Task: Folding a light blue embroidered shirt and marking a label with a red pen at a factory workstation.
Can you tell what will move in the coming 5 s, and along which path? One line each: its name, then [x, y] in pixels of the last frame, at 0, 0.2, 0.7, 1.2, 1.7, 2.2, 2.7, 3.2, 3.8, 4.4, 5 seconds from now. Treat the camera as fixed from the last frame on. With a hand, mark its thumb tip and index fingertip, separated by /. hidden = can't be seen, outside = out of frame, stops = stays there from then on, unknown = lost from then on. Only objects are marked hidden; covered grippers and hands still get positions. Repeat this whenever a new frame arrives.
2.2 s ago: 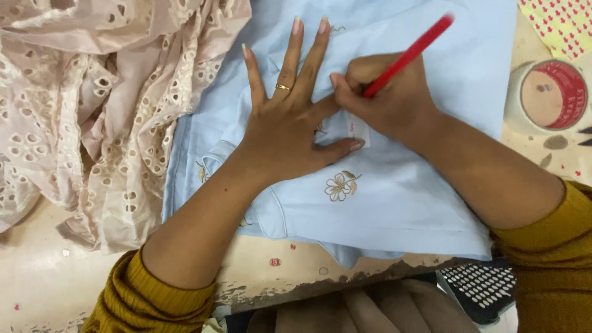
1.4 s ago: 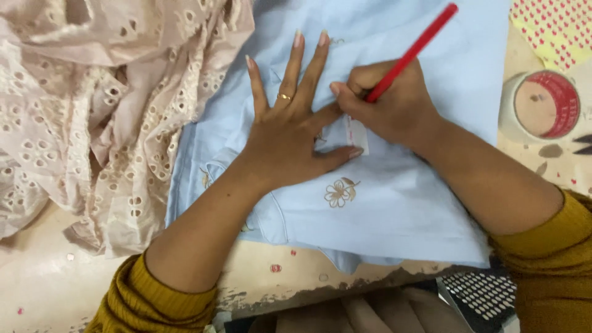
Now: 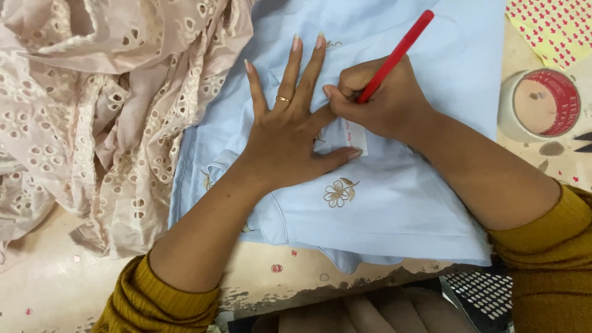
red pen: [395, 57] [390, 61] [400, 43] [396, 43] [396, 45] [391, 53] [416, 38] [503, 87] [545, 273] [552, 285] [524, 272]
left hand: [361, 150]/[359, 98] [362, 150]/[360, 98] [361, 151]/[355, 82] [361, 152]/[355, 82] [360, 155]/[352, 84] [361, 154]/[354, 87] [362, 153]/[354, 70] [368, 166]/[372, 88] [358, 167]/[371, 96] stops
right hand: [329, 89]/[372, 107] [327, 91]/[371, 107] [328, 78]/[365, 100] [329, 76]/[365, 98] [330, 71]/[364, 96] [326, 72]/[362, 98] [350, 40]/[376, 76] [523, 37]/[433, 97] [554, 280]/[537, 253] [553, 266]/[567, 251] [532, 281]/[524, 258]

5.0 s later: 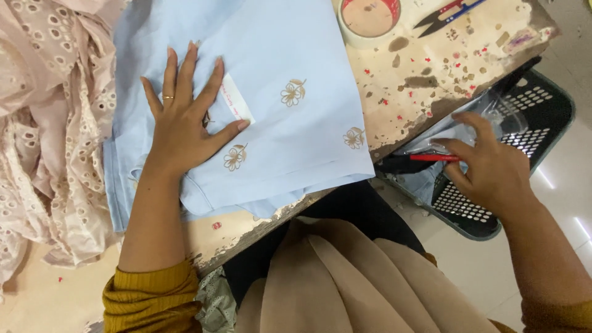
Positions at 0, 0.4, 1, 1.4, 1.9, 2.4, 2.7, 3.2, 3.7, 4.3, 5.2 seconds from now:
red pen: [440, 158] [439, 157] [462, 169] [436, 150] [414, 150] [477, 153] [366, 235] [7, 319] hidden hidden hidden
red pen: hidden hidden hidden hidden hidden hidden [425, 208] [365, 26] [229, 15] [259, 69] [258, 7]
left hand: [246, 121]/[223, 62] [416, 205]/[426, 162] [430, 166]/[443, 136] [405, 199]/[442, 153] [418, 179]/[433, 155] [419, 195]/[419, 193] [341, 244]/[343, 230] [25, 330]/outside [220, 131]/[221, 99] [219, 130]/[226, 122] [218, 139]/[238, 113]
right hand: [447, 162]/[438, 147] [439, 162]/[441, 122] [461, 175]/[450, 141] [457, 145]/[434, 131] [431, 137]/[428, 136] [479, 149]/[456, 132] [375, 234]/[343, 180] [308, 35]/[271, 50] [181, 61]/[190, 57] [224, 109]/[249, 107] [216, 29]/[229, 33]

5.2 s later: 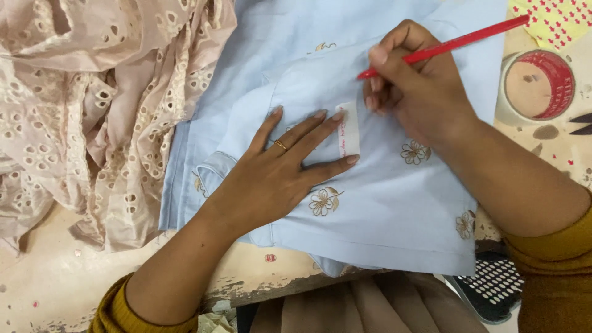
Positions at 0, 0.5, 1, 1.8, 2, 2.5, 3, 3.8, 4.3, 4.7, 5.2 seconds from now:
red pen: [444, 47] [447, 67] [438, 65] [397, 108] [397, 109] [403, 110] [394, 112] [395, 119] [398, 120] [402, 107] [392, 114]
left hand: [311, 169]/[356, 156] [319, 168]/[342, 151] [316, 166]/[347, 149] [319, 176]/[356, 163] stops
right hand: [372, 50]/[385, 60] [338, 111]/[376, 115] [351, 79]/[386, 99] [327, 135]/[363, 150] [327, 139]/[365, 152] [329, 139]/[365, 156] [328, 137]/[363, 152] [329, 134]/[357, 157] [331, 127]/[359, 148] [335, 120]/[357, 146] [330, 127]/[358, 149]

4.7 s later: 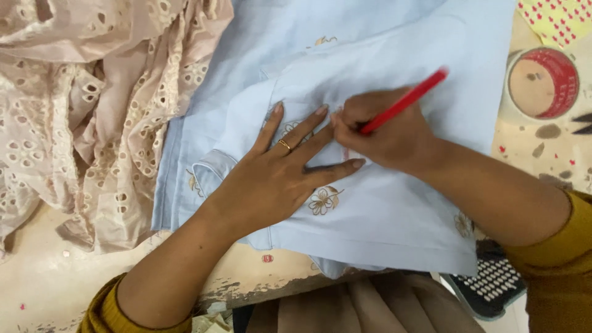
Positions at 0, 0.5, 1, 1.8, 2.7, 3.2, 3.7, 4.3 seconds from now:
red pen: [403, 102] [392, 109] [392, 113] [444, 59] [423, 113] [401, 103] [403, 102] [390, 117]
right hand: [334, 115]/[356, 143] [328, 123]/[358, 145] [327, 140]/[368, 151] [362, 74]/[388, 103] [332, 134]/[359, 155] [328, 134]/[367, 150] stops

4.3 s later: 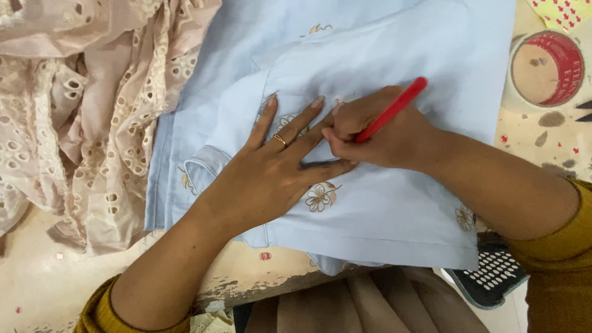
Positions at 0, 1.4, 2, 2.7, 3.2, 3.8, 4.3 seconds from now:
red pen: [390, 110] [414, 79] [390, 86] [393, 96] [395, 70] [393, 75] [399, 63]
right hand: [325, 131]/[365, 145] [326, 102]/[360, 131] [324, 114]/[367, 130] [327, 106]/[364, 130] [319, 95]/[357, 118] [323, 90]/[363, 111] [328, 82]/[366, 105]

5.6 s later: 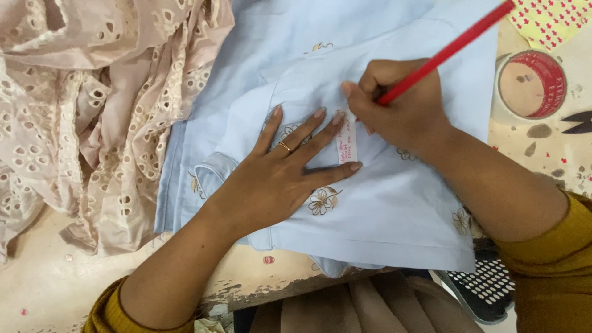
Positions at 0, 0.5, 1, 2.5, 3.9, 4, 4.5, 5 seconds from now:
red pen: [437, 59] [390, 122] [393, 116] [396, 120] [392, 105] [394, 104] [398, 94] [400, 96]
right hand: [343, 85]/[376, 110] [329, 145]/[365, 160] [330, 146]/[368, 160] [333, 127]/[364, 148] [331, 114]/[365, 137] [330, 112]/[363, 134] [333, 105]/[368, 130] [333, 102]/[365, 129]

